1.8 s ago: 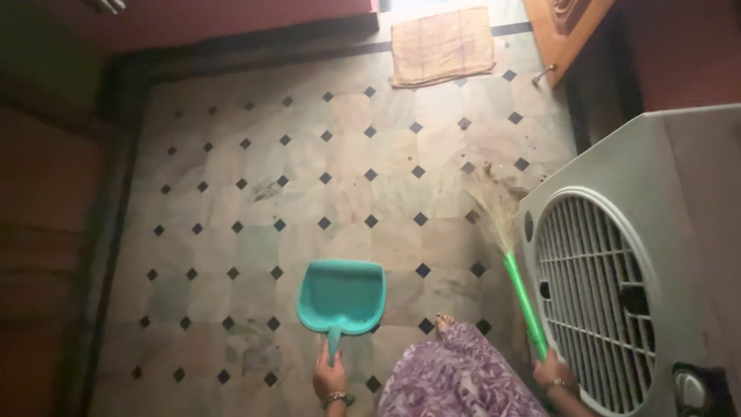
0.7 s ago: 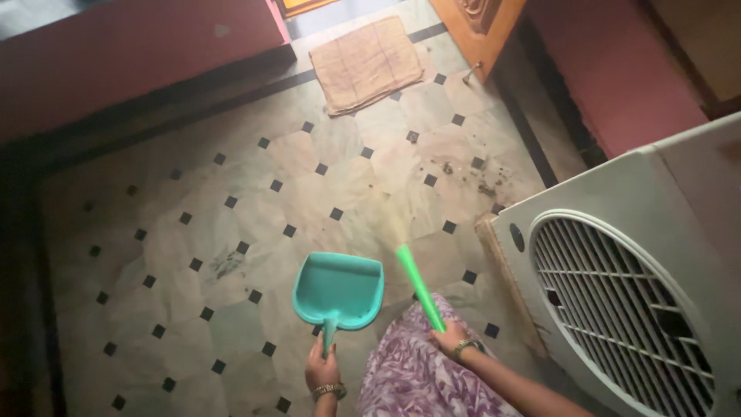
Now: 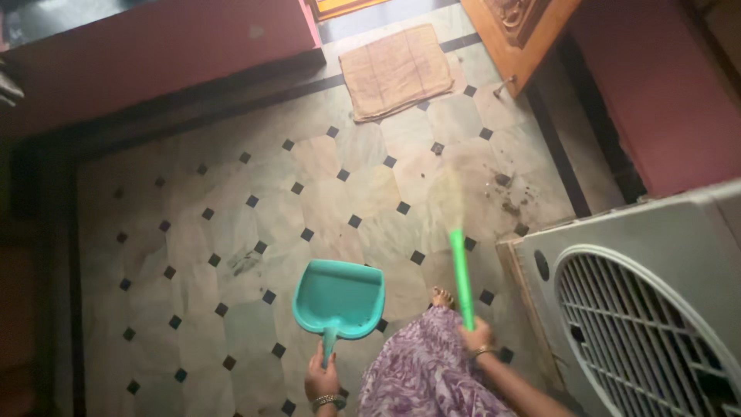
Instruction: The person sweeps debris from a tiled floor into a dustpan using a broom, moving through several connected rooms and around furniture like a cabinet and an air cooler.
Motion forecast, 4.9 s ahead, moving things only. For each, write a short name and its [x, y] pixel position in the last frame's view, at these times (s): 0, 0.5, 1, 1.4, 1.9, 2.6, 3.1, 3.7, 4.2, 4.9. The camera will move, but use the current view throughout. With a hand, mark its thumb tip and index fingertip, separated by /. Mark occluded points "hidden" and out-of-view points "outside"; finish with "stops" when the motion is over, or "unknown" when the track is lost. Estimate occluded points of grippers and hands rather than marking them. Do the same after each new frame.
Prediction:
teal plastic dustpan: [339, 300] [351, 278] [350, 259] [367, 205] [347, 158] [345, 157] [350, 154] [349, 151] [352, 148] [362, 144]
grass broom with green handle: [455, 236] [436, 176] [475, 185] [490, 212] [457, 214] [478, 178] [454, 197] [484, 189] [430, 170] [449, 212]
left hand: [333, 352]/[320, 338] [347, 326]/[332, 312] [347, 301]/[335, 286] [350, 243]/[342, 229] [312, 186]/[314, 173] [311, 179]/[314, 164] [315, 178]/[318, 165] [315, 174]/[319, 160] [316, 172]/[318, 156] [326, 166]/[329, 152]
right hand: [456, 321]/[465, 315] [440, 224]/[440, 229] [467, 247]/[468, 254] [479, 261]/[480, 270] [429, 219]/[420, 228] [453, 187]/[446, 195] [416, 266]/[420, 272] [446, 265]/[465, 269] [416, 222]/[423, 228] [436, 262]/[446, 269]

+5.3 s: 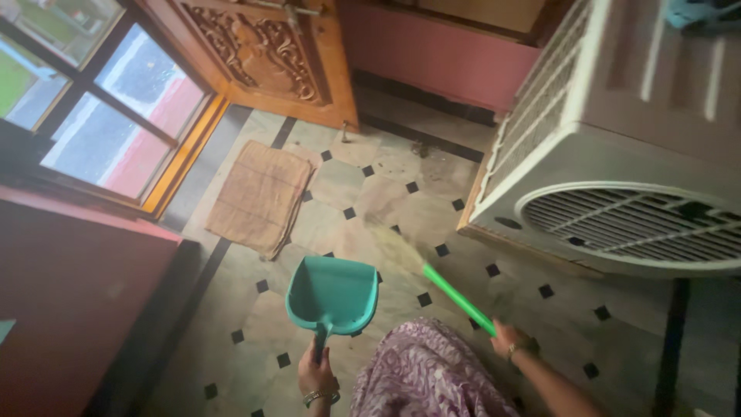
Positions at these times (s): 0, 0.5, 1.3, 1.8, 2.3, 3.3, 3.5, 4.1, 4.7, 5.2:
teal plastic dustpan: [332, 297] [409, 297] [544, 317] [658, 329] outside outside outside outside outside outside
grass broom with green handle: [428, 271] [470, 284] [623, 405] outside outside outside outside outside outside outside
left hand: [326, 348]/[317, 333] [395, 343]/[387, 325] [513, 343]/[511, 321] [610, 333]/[612, 321] [698, 330]/[707, 318] outside outside outside outside outside
right hand: [487, 336]/[492, 317] [540, 385]/[549, 373] outside outside outside outside outside outside outside outside

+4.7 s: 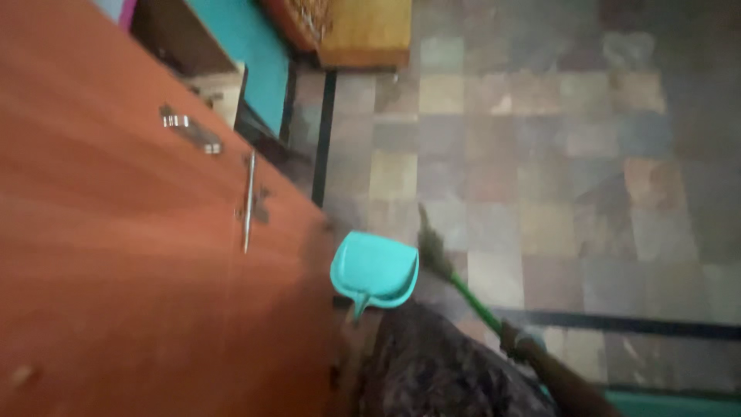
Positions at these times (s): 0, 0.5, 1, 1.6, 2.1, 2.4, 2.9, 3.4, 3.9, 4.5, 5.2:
teal plastic dustpan: [374, 271] [396, 193] [447, 151] [477, 116] [471, 85] [464, 82] [463, 83] [471, 75] [432, 99] [391, 122] [368, 124]
grass broom with green handle: [456, 279] [488, 232] [630, 133] [530, 134] [564, 28] [515, 77] outside [472, 52] [425, 52] [362, 28] [344, 33]
left hand: [368, 311]/[361, 298] [381, 222]/[374, 211] [439, 184]/[431, 173] [472, 148]/[463, 138] [475, 114]/[465, 107] [473, 108]/[460, 101] [486, 102]/[471, 103] [501, 91]/[485, 93] [466, 110]/[451, 114] [427, 131]/[414, 137] [406, 126]/[394, 135]
right hand: [496, 336]/[500, 332] [540, 311]/[549, 317] [640, 196]/[643, 205] [583, 154]/[583, 152] [581, 58]/[590, 65] [570, 83]/[566, 86] outside/[565, 6] [531, 34]/[524, 38] [465, 41]/[461, 43] [394, 46]/[394, 47] [385, 45]/[390, 47]

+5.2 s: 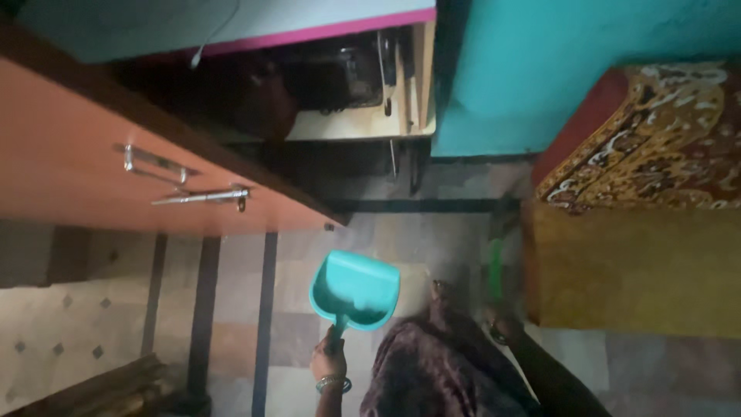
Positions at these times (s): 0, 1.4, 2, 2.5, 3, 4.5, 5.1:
teal plastic dustpan: [354, 291] [366, 257] [392, 330] [366, 363] outside [364, 402] [390, 348]
grass broom with green handle: [496, 249] [534, 231] [528, 265] [467, 305] [440, 352] [467, 313] [492, 270]
left hand: [342, 340]/[333, 324] [348, 302]/[341, 287] [388, 384]/[380, 367] outside/[360, 409] outside outside [407, 401]/[388, 392]
right hand: [472, 308]/[477, 312] [560, 310]/[557, 318] [608, 346]/[612, 340] [547, 332]/[547, 329] [554, 401]/[546, 378] [522, 381]/[532, 380] [518, 326]/[522, 334]

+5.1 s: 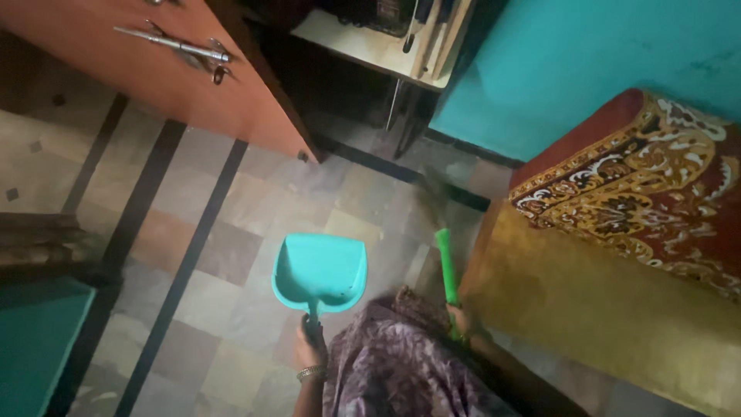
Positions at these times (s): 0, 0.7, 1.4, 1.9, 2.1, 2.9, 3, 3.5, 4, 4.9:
teal plastic dustpan: [320, 273] [328, 218] [323, 219] [342, 201] [338, 192] [322, 192] [323, 192] [323, 184] [309, 196] [306, 204]
grass broom with green handle: [442, 235] [428, 188] [504, 119] [435, 152] [477, 168] [454, 169] [434, 169] [432, 123] [427, 125] [473, 185]
left hand: [319, 324]/[304, 311] [318, 262]/[305, 246] [317, 258]/[307, 242] [334, 241]/[325, 225] [328, 236]/[318, 222] [309, 235]/[302, 221] [307, 234]/[302, 221] [310, 225]/[302, 210] [301, 234]/[289, 217] [298, 247]/[287, 233]
right hand: [446, 291]/[446, 299] [455, 246]/[448, 257] [474, 124]/[468, 121] [463, 241]/[461, 250] [476, 250]/[470, 253] [465, 245]/[474, 251] [470, 247]/[474, 256] [430, 216]/[427, 223] [420, 166]/[411, 170] [445, 237]/[449, 241]

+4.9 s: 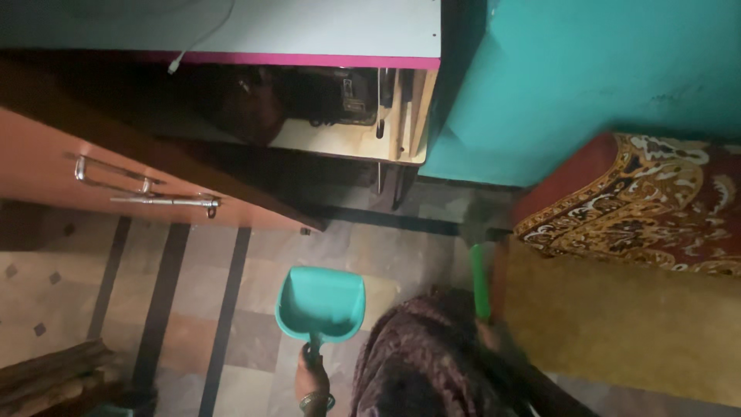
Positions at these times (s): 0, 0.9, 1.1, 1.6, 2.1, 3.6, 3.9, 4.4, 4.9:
teal plastic dustpan: [320, 305] [346, 355] [348, 383] outside outside outside outside outside outside
grass broom with green handle: [477, 250] [442, 243] [437, 291] [416, 280] [387, 336] [442, 348] [443, 340] [451, 379] [468, 401]
left hand: [320, 352]/[307, 339] [360, 397]/[339, 390] outside outside outside outside outside outside outside
right hand: [462, 310]/[467, 311] [483, 301]/[488, 303] [462, 325]/[467, 327] [438, 324]/[447, 325] [439, 380]/[449, 380] [508, 343]/[528, 334] [508, 336]/[523, 328] [512, 374]/[526, 370] [534, 401]/[548, 398]

